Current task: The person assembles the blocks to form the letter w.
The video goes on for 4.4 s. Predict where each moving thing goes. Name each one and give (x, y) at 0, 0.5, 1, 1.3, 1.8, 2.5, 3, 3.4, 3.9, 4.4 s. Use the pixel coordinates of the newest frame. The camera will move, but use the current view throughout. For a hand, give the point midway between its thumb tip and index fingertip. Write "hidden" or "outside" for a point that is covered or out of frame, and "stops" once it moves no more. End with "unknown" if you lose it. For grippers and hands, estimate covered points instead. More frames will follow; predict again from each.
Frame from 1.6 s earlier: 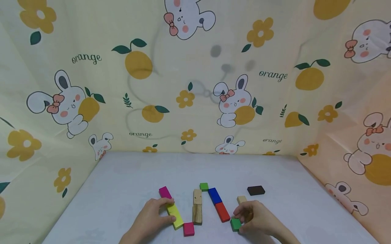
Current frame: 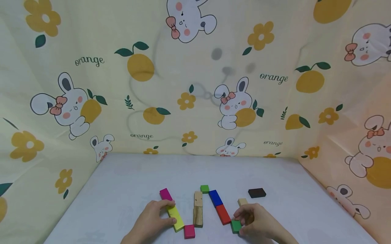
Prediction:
long pale wooden block: (243, 203) (243, 203) (247, 213) (247, 213) (247, 213) (247, 213) (245, 212) stops
right hand: (240, 224) (255, 206) (253, 206) (253, 208) (251, 208) (252, 209) (250, 209) stops

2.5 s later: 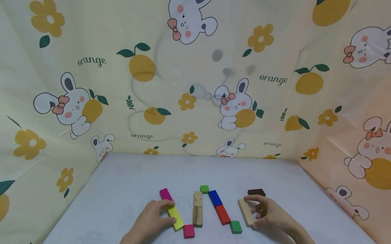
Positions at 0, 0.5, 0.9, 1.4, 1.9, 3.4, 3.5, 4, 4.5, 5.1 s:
right hand: (252, 209) (249, 209) (249, 208) (248, 209) (248, 209) (248, 210) (248, 210) (248, 210) (248, 210) (264, 190)

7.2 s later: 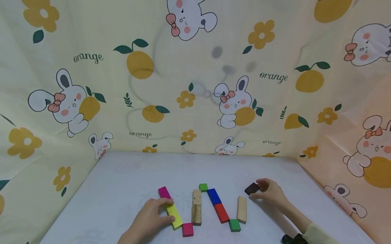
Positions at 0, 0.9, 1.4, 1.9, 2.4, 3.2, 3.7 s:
dark brown block: (252, 189) (244, 190) stops
left hand: (179, 211) (179, 211) (179, 211) (179, 211) (179, 211) (172, 201) (160, 195)
right hand: (257, 189) (250, 187) (247, 185) (247, 187) (250, 185) (260, 189) (259, 189)

